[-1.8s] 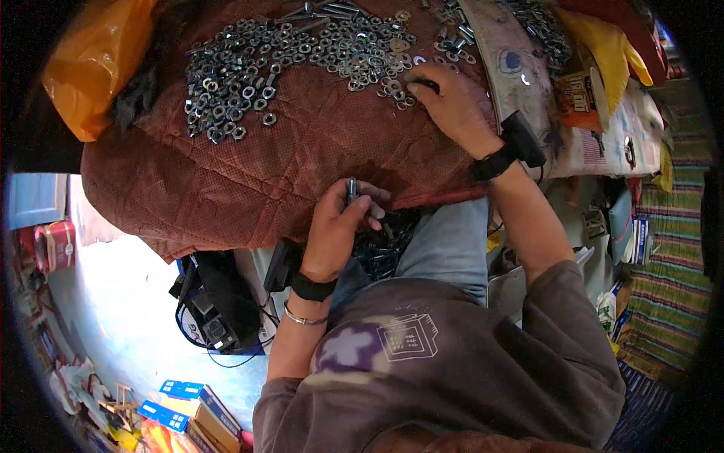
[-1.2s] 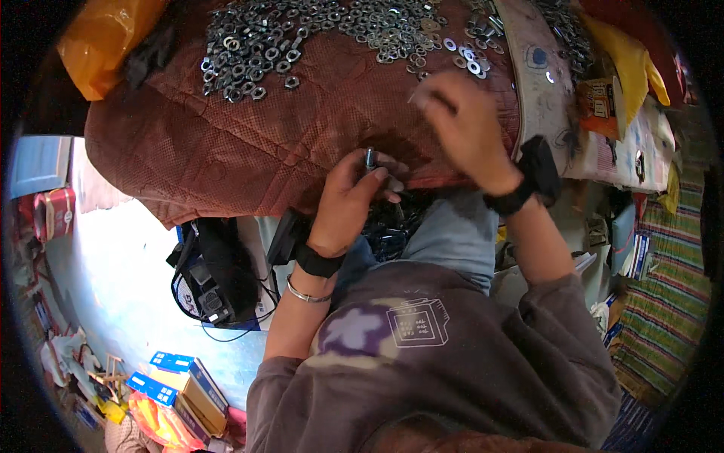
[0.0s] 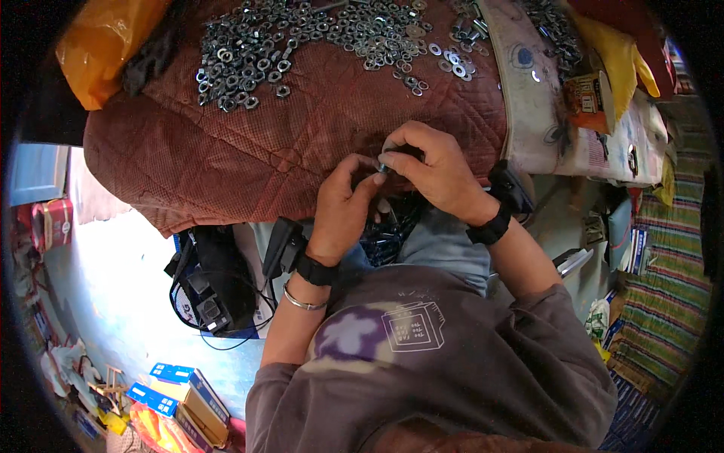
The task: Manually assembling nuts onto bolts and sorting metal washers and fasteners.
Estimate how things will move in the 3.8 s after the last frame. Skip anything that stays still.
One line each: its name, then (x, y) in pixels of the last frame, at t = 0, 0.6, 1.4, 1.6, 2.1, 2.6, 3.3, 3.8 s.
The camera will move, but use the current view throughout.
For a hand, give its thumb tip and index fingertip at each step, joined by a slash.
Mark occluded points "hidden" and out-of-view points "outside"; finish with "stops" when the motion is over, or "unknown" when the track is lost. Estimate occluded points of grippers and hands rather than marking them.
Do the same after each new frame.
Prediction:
steel expansion bolt with sleeve: (382, 172) (374, 159) (375, 159) (374, 160) (373, 158) (382, 160) (378, 167) (377, 180)
steel hex nut: (411, 82) (411, 82) (417, 82) (419, 81) (419, 82) (417, 85) (385, 155) (385, 168)
left hand: (381, 177)/(380, 170) (373, 174)/(374, 164) (374, 174)/(375, 168) (375, 174)/(374, 168) (374, 172)/(373, 167) (381, 176)/(379, 171) (376, 181)/(372, 175) (372, 191)/(367, 181)
right hand: (390, 157)/(392, 150) (428, 92)/(426, 77) (425, 87)/(427, 77) (425, 88)/(428, 71) (436, 99)/(438, 85) (419, 105)/(421, 97) (390, 158)/(386, 147) (393, 171)/(389, 161)

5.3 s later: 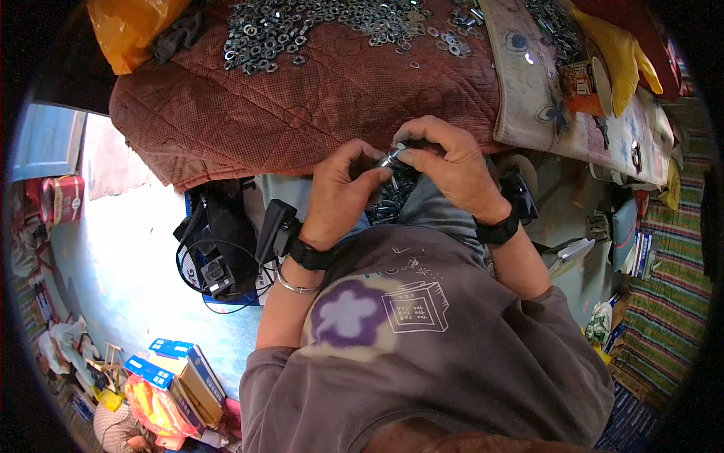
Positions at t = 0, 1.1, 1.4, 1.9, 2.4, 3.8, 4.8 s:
steel expansion bolt with sleeve: (387, 161) (394, 160) (399, 162) (390, 156) (395, 158) (398, 150) hidden
steel hex nut: (399, 148) (405, 150) (419, 149) (398, 146) (399, 154) (404, 141) hidden
left hand: (385, 172)/(382, 166) (390, 171)/(386, 161) (389, 175)/(386, 167) (389, 168)/(386, 162) (391, 166)/(385, 157) (395, 162)/(389, 153) (356, 166)/(353, 147)
right hand: (407, 155)/(403, 139) (410, 156)/(405, 145) (424, 157)/(416, 141) (406, 143)/(403, 136) (404, 145)/(410, 143) (413, 130)/(405, 108) (436, 115)/(436, 97)

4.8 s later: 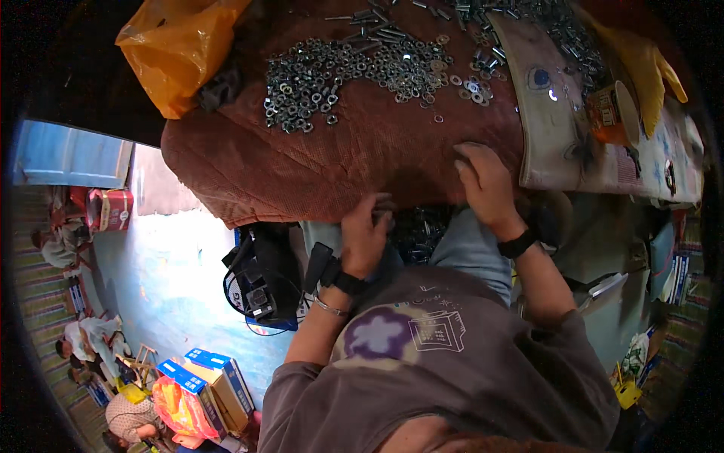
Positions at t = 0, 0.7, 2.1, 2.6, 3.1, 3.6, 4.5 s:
left hand: (389, 214)/(387, 196) (388, 138)/(383, 120) (381, 33)/(374, 22) (280, 68)/(277, 60) (267, 71)/(267, 67) (279, 37)/(273, 29) (385, 19)/(384, 3)
right hand: (461, 165)/(461, 147) (434, 128)/(430, 113) (424, 138)/(420, 123) (425, 141)/(424, 128) (423, 145)/(423, 127) (427, 141)/(425, 128) (449, 133)/(447, 120)

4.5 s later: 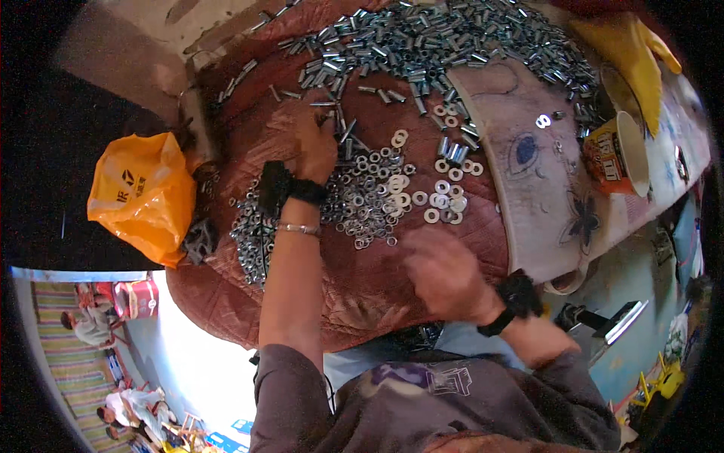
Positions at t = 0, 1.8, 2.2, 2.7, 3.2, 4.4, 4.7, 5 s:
long steel bolt: hidden (365, 112) (383, 102) (387, 100) (376, 109) (380, 108) (377, 110) (374, 113)
left hand: (334, 118)/(328, 98) (363, 132)/(359, 116) (357, 137)/(354, 127) (348, 135)/(345, 120) (371, 140)/(372, 128) (344, 108)/(343, 105) (344, 109)/(344, 108) (350, 109)/(349, 110)
right hand: (418, 270)/(413, 261) (368, 124)/(375, 120) (402, 95)/(402, 97) (406, 94)/(406, 94) (392, 103)/(394, 103) (401, 106)/(400, 103) (399, 106)/(398, 101) (390, 110)/(390, 104)

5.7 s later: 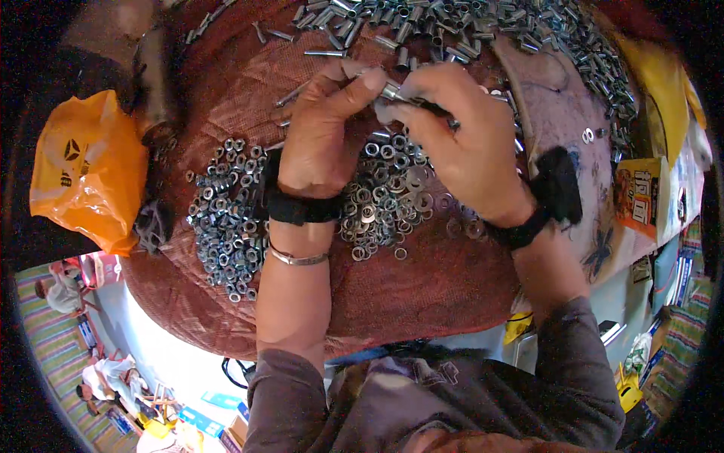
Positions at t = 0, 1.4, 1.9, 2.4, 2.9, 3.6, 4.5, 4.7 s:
bunch of steel sleeves and bolts: (371, 79) (321, 89) (310, 84) (288, 93) (303, 94) (344, 81) (282, 83) (296, 80)
long steel bolt: hidden (373, 118) (384, 103) (374, 88) (349, 95) (373, 100) hidden hidden
left hand: (367, 69)/(363, 69) (372, 92)/(364, 83) (337, 72)/(337, 65) (307, 97)/(305, 80) (309, 83)/(309, 70) (353, 81)/(364, 86) (306, 73)/(311, 68) (323, 72)/(331, 66)
right hand: (400, 107)/(413, 90) (386, 108)/(390, 94) (407, 118)/(414, 108) (400, 104)/(401, 92) (385, 116)/(386, 101) (380, 104)/(391, 88) (394, 120)/(395, 107) (388, 122)/(385, 108)

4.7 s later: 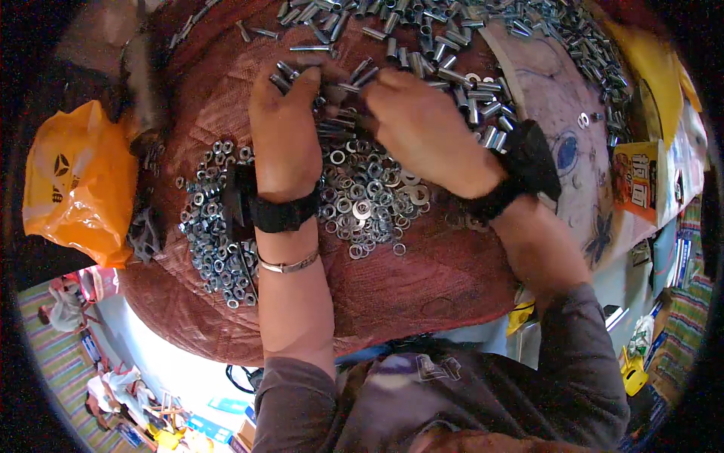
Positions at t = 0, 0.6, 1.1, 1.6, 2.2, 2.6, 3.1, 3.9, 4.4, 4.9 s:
bunch of steel sleeves and bolts: (285, 77) (326, 77) (327, 79) (352, 84) (326, 80) (338, 80) (353, 89) (274, 80) (246, 370) (289, 354)
handful of steel sleeves: hidden (428, 72) (449, 71) (442, 83) (412, 93) (437, 79) (429, 90) hidden hidden hidden
left hand: (313, 67)/(321, 61) (353, 71)/(354, 69) (352, 80)/(360, 69) (395, 86)/(390, 81) (358, 70)/(358, 68) (374, 74)/(367, 66) (394, 91)/(385, 81) (319, 83)/(285, 46) (278, 370)/(256, 349) (325, 355)/(310, 331)
right hand: (382, 116)/(378, 102) (424, 75)/(433, 62) (438, 78)/(439, 66) (422, 91)/(430, 76) (409, 106)/(393, 72) (420, 94)/(415, 70) (410, 106)/(416, 83) (419, 86)/(414, 55) unknown

